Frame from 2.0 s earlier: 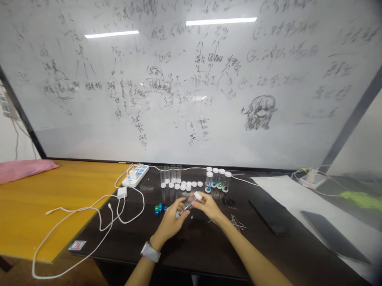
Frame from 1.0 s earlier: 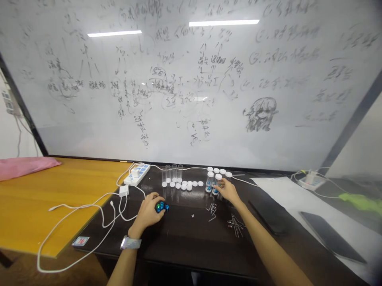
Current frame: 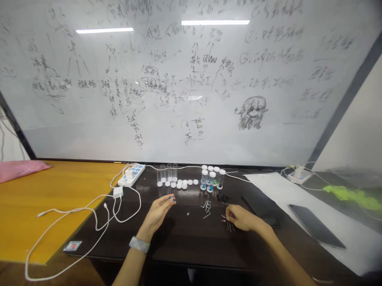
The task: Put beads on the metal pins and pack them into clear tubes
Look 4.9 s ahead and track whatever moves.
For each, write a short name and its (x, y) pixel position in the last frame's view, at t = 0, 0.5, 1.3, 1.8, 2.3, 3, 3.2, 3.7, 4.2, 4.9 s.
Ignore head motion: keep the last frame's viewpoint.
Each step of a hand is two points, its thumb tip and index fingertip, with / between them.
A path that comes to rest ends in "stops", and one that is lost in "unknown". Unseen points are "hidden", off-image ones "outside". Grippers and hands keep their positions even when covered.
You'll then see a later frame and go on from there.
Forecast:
blue bead: (173, 199) (179, 209) (185, 208) (186, 209) (187, 209) (186, 209) (183, 205) (178, 203) stops
metal pin: (227, 218) (205, 196) (187, 201) (187, 203) (187, 202) (185, 200) (181, 197) (176, 195) stops
left hand: (174, 199)/(174, 195) (182, 211)/(181, 207) (187, 209)/(188, 205) (188, 211)/(189, 206) (189, 214)/(189, 207) (188, 214)/(188, 206) (185, 209)/(184, 203) (180, 204)/(179, 200) stops
right hand: (229, 218)/(229, 220) (205, 190)/(207, 193) (190, 193)/(190, 197) (187, 196)/(188, 199) (185, 198)/(186, 200) (185, 201)/(184, 201) (189, 196)/(186, 193) (193, 212)/(190, 214) stops

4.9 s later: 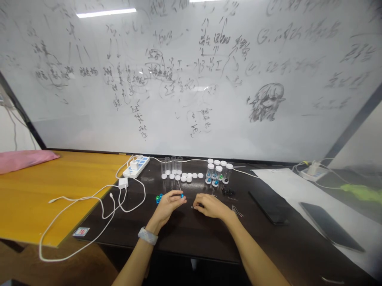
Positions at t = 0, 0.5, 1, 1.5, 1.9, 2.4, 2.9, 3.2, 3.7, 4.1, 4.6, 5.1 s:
small metal hex key: hidden hidden hidden hidden hidden hidden hidden hidden (206, 202) (202, 195) (189, 195) (189, 197)
right hand: (197, 207)/(194, 209) (188, 194)/(187, 197) (187, 195)/(187, 198) (188, 196)/(187, 200) (187, 197)/(187, 199) (189, 195)/(184, 196) (197, 187)/(195, 187) (209, 200)/(209, 201) (205, 204)/(205, 204) (201, 196)/(201, 200) (191, 198)/(189, 195) (190, 198)/(189, 199)

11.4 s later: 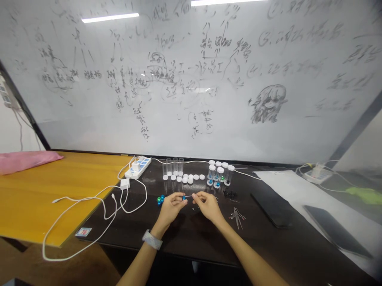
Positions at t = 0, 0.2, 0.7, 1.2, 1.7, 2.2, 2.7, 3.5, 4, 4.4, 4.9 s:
metal pin: (183, 190) (182, 191) (181, 190) (180, 189) (179, 193) (178, 195) (183, 200) stops
small metal hex key: (189, 196) (189, 197) (189, 197) (206, 213) (207, 212) (207, 212) hidden hidden hidden hidden hidden
small black end cap: hidden hidden hidden hidden (228, 194) (205, 191) (191, 201) stops
right hand: (193, 194)/(194, 201) (193, 195)/(195, 204) (193, 195)/(192, 201) (207, 209)/(210, 212) (231, 194)/(234, 193) (206, 191)/(209, 191) (190, 205)/(193, 200) (191, 202)/(190, 197) (195, 194)/(196, 208) (194, 197)/(194, 209) (194, 201)/(192, 200)

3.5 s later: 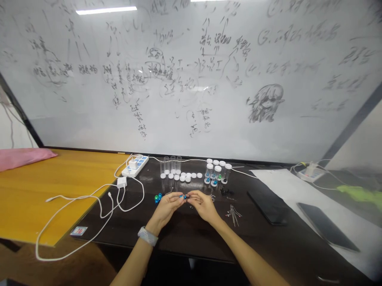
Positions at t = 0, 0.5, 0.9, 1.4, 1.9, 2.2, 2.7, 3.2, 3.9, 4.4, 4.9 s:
right hand: (188, 200)/(187, 196) (193, 193)/(193, 206) (192, 195)/(191, 207) (192, 199)/(190, 198) (193, 199)/(189, 196) (194, 197)/(192, 198) (193, 199)/(192, 196) (192, 199)/(191, 198) (193, 195)/(193, 204) stops

